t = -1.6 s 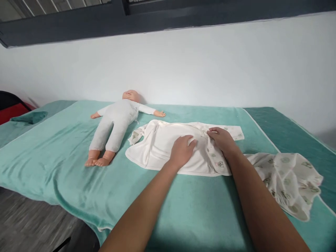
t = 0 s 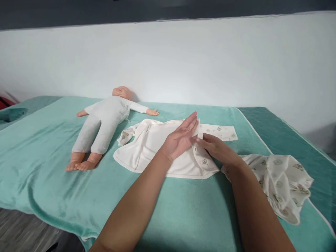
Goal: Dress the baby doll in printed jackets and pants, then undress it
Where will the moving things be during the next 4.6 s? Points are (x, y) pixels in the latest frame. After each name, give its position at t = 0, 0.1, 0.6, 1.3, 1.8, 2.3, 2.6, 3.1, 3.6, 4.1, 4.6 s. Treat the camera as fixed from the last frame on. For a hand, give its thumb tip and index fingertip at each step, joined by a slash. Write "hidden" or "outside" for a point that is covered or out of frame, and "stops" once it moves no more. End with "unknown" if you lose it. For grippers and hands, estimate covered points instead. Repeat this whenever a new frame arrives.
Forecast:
left hand: (194, 127)/(198, 113) (196, 127)/(202, 114) (214, 150)/(210, 152) (149, 140)/(153, 135) (118, 136)/(128, 129) (115, 143)/(119, 137) (125, 146)/(119, 144) (115, 145)/(114, 145) (120, 144)/(115, 131) (126, 142)/(125, 143) (110, 146)/(109, 139)
right hand: (195, 139)/(200, 144) (195, 141)/(199, 143) (207, 142)/(203, 134) (196, 139)/(195, 131) (169, 148)/(171, 135) (148, 123)/(142, 116) (149, 124)/(146, 123) (149, 120)/(150, 119) (147, 125)/(143, 122) (146, 128)/(140, 125) (139, 132)/(139, 124)

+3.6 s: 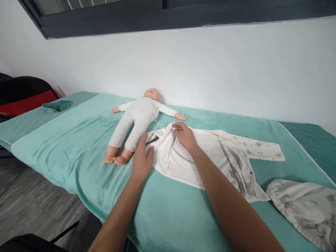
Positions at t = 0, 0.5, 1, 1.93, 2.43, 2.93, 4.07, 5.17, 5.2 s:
baby doll with white cloth body: (138, 115) (138, 115) (138, 115) (138, 115) (141, 115) (151, 117) (205, 148) (216, 151) (216, 151)
white printed baby jacket: (204, 158) (203, 158) (201, 157) (195, 158) stops
left hand: (152, 146)/(148, 133) (156, 145)/(154, 145) (143, 147)/(142, 140) (135, 142)/(138, 134) (130, 118)/(130, 115) (139, 114)/(145, 119) (186, 148)/(188, 145) (155, 131)/(156, 131) (155, 130)/(155, 131)
right hand: (176, 130)/(173, 126) (175, 133)/(169, 129) (169, 136)/(168, 128) (178, 133)/(177, 128) (153, 96)/(158, 97) (159, 93)/(167, 94) (168, 130)/(170, 125) (168, 132)/(177, 131) (168, 132)/(177, 131)

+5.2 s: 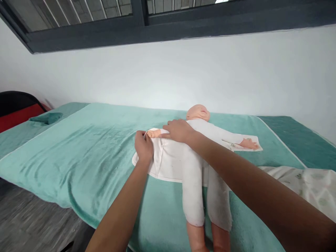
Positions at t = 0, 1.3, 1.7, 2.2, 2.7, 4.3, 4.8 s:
baby doll with white cloth body: (204, 147) (204, 148) (202, 145) (195, 146) stops
white printed baby jacket: (186, 157) (196, 155) (195, 151) (192, 151) (191, 149) (189, 151) (188, 150)
left hand: (146, 134)/(147, 134) (175, 128)/(177, 129) (181, 117)/(182, 120) (196, 118)/(192, 123) (184, 161)/(182, 160) (160, 158)/(165, 151) (169, 166)/(169, 165)
right hand: (158, 134)/(168, 133) (222, 129)/(221, 131) (216, 130)/(216, 129) (207, 133)/(207, 128) (208, 133)/(206, 128) (232, 131)/(235, 130) (238, 133)/(243, 132)

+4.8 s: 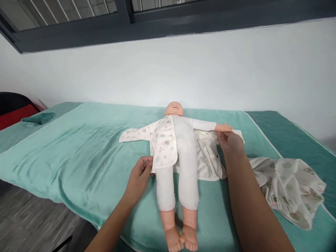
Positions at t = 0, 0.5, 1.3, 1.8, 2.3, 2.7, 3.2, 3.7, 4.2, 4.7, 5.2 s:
left hand: (154, 160)/(155, 159) (165, 136)/(164, 131) (199, 123)/(204, 120) (192, 129)/(195, 128) (198, 123)/(200, 119) (174, 115)/(178, 115) (172, 119)/(176, 117) (168, 116)/(172, 115) (172, 123)/(177, 115) (179, 131)/(178, 122) (173, 115)/(174, 111)
right hand: (223, 128)/(227, 126) (208, 129)/(209, 124) (206, 134)/(212, 136) (234, 115)/(239, 123) (204, 119)/(203, 116) (185, 145)/(188, 139) (190, 155)/(195, 155) (187, 138)/(184, 137) (191, 132)/(187, 132) (194, 127)/(192, 129) (205, 127)/(204, 130)

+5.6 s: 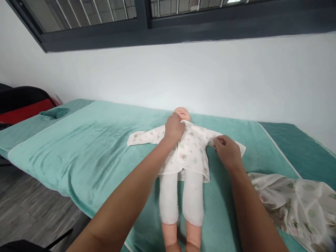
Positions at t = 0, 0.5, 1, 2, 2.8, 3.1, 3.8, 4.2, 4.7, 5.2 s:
baby doll with white cloth body: (182, 149) (182, 149) (182, 149) (182, 148) (186, 140) stops
white printed baby jacket: (185, 148) (185, 148) (180, 148) (181, 148) (186, 138) (187, 138) (185, 141) (187, 144) (188, 143) (179, 148)
left hand: (181, 123)/(181, 118) (179, 132)/(179, 127) (139, 147)/(137, 137) (164, 141)/(166, 137) (169, 133)/(168, 130) (171, 138)/(170, 133) (166, 142)/(167, 139) (165, 144)/(166, 141) (164, 144)/(165, 142) (167, 155)/(171, 154)
right hand: (215, 139)/(214, 141) (206, 139)/(205, 143) (220, 141)/(220, 153) (199, 141)/(203, 149) (215, 134)/(215, 136) (238, 139)/(242, 137) (203, 167)/(211, 155) (214, 169)/(215, 159) (212, 167)/(213, 160) (265, 209)/(268, 202)

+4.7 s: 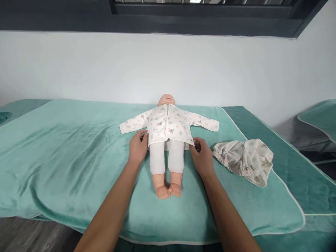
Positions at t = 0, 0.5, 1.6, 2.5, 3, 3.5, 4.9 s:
white printed baby jacket: (169, 124) (162, 127) stops
white printed baby pants: (247, 159) (247, 156) (152, 170) (154, 180) (151, 172) (155, 174) (163, 180)
left hand: (147, 133)/(148, 132) (151, 141)/(155, 140) (114, 127)/(120, 124) (142, 128)/(152, 123) (141, 124)/(144, 111) (159, 156)/(165, 139) (164, 157)/(173, 149)
right hand: (191, 144)/(192, 139) (229, 165)/(230, 160) (165, 141)/(165, 137) (144, 137)/(154, 145) (142, 139)/(148, 139) (156, 123)/(155, 128) (179, 136)/(167, 130)

